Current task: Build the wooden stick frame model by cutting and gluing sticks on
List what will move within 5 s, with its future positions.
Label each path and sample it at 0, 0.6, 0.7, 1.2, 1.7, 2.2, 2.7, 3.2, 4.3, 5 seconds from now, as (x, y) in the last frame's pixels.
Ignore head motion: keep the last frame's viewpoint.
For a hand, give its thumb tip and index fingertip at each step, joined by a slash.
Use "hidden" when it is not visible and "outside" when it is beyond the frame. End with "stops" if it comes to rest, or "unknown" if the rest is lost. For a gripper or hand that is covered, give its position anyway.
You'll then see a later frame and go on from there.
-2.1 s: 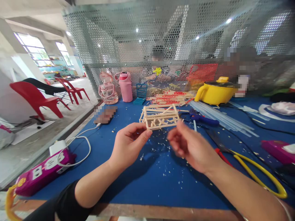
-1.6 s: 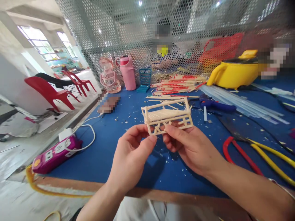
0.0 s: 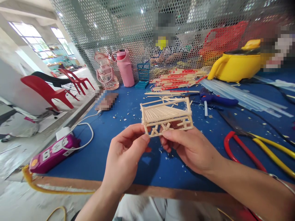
left hand: (150, 132)/(152, 128) (150, 133)/(153, 129) (153, 133)/(154, 130) (157, 137)/(155, 128) (156, 134)/(157, 130) (154, 136)/(148, 127) (133, 128)/(134, 123) (154, 133)/(151, 130) (154, 132)/(155, 127) (154, 133)/(156, 133)
right hand: (161, 130)/(163, 139) (161, 130)/(161, 138) (161, 130)/(162, 139) (160, 130)/(163, 137) (161, 130)/(161, 135) (157, 138)/(155, 132) (160, 132)/(161, 135) (159, 131)/(161, 135) (158, 132)/(157, 134) (159, 133)/(161, 136)

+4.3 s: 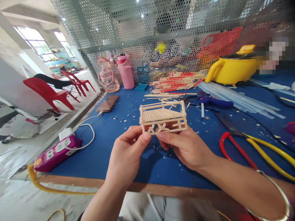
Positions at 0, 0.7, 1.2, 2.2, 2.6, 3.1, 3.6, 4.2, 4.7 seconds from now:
wooden stick frame model: (164, 117) (163, 118) (164, 117) (146, 112) (146, 117) stops
left hand: (152, 131)/(153, 127) (152, 132)/(154, 133) (152, 136)/(150, 125) (138, 120)/(136, 114) (142, 127)/(131, 115) (148, 146)/(143, 150) (145, 146)/(143, 148) (172, 154)/(162, 164) (184, 157)/(184, 145)
right hand: (156, 131)/(155, 134) (156, 133)/(158, 136) (157, 131)/(155, 130) (211, 125)/(207, 126) (188, 131)/(193, 133) (179, 138)/(181, 142) (172, 147)/(167, 147) (206, 102)/(207, 106) (181, 122)/(183, 123)

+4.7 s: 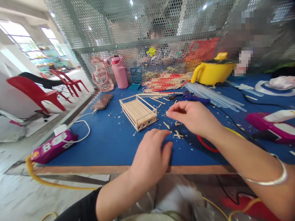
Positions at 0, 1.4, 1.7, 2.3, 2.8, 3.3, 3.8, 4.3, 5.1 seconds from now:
wooden stick frame model: (138, 112) (138, 112) (139, 109) (140, 93) (142, 95) (131, 95) (130, 96) (131, 95) (134, 100)
left hand: (167, 141)/(167, 132) (142, 129)/(141, 131) (144, 127)/(144, 128) (134, 98)/(135, 98) (141, 105)/(142, 102) (140, 102)/(145, 101) (139, 104)/(146, 104) (136, 101)/(144, 105) (128, 103)/(132, 114)
right hand: (165, 113)/(167, 115) (144, 124)/(145, 125) (155, 105)/(156, 106) (160, 90)/(160, 92) (159, 89)/(159, 91) (139, 97)/(138, 100) (140, 99)/(138, 102) (138, 98)/(137, 102) (152, 104)/(142, 88)

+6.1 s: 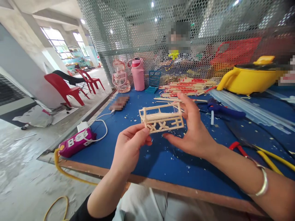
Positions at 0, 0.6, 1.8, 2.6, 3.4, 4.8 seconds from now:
wooden stick frame model: (162, 118) (163, 120) (156, 119) (163, 114) (161, 117) (172, 108)
left hand: (150, 127)/(152, 127) (154, 126)/(155, 130) (155, 130)/(157, 131) (154, 124)/(154, 122) (162, 134)/(157, 125) (156, 105)/(159, 102)
right hand: (166, 134)/(179, 96) (168, 136)/(173, 103) (160, 128)/(149, 130) (194, 111)/(199, 102) (158, 138)/(162, 141) (206, 102)/(206, 102)

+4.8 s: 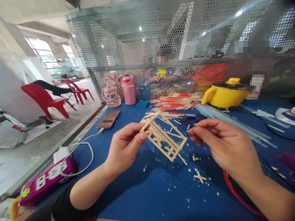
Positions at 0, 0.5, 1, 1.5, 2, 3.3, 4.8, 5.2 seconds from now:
wooden stick frame model: (164, 136) (158, 138) (158, 134) (162, 144) (163, 144) (161, 150) (160, 151) (156, 153)
tiny cut wooden stick piece: hidden (166, 112) (167, 112) (189, 108) (206, 118) (159, 133) (157, 127) (155, 128)
left hand: (147, 133)/(150, 128) (144, 130)/(149, 126) (140, 123)/(144, 129) (160, 123)/(162, 132) (164, 123)/(167, 130) (161, 136)/(165, 136) (153, 128)/(164, 133) (152, 126)/(159, 136)
right hand: (195, 127)/(195, 127) (165, 115)/(169, 113) (166, 116)/(169, 114) (185, 114)/(188, 107) (204, 119)/(206, 116) (166, 132)/(159, 132) (166, 129)/(158, 129) (164, 131)/(156, 132)

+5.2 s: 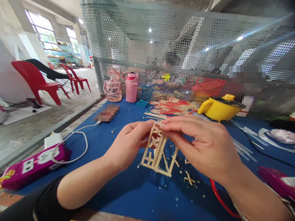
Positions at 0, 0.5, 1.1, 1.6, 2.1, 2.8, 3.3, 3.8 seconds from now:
wooden stick frame model: (160, 149) (162, 145) (160, 147) (159, 149) (160, 149) (161, 138) (153, 146) (156, 152)
tiny cut wooden stick piece: (161, 125) hidden hidden hidden hidden (207, 150) outside hidden
left hand: (158, 123)/(163, 134) (167, 134)/(170, 132) (167, 133)/(165, 133) (167, 133)/(167, 136) (160, 136)/(171, 134) (159, 138)/(163, 128) (150, 160)/(150, 151) outside
right hand: (169, 129)/(162, 130) (169, 123)/(163, 126) (165, 125)/(158, 130) (168, 127)/(160, 133) (174, 126)/(160, 132) (209, 151)/(203, 148) outside outside

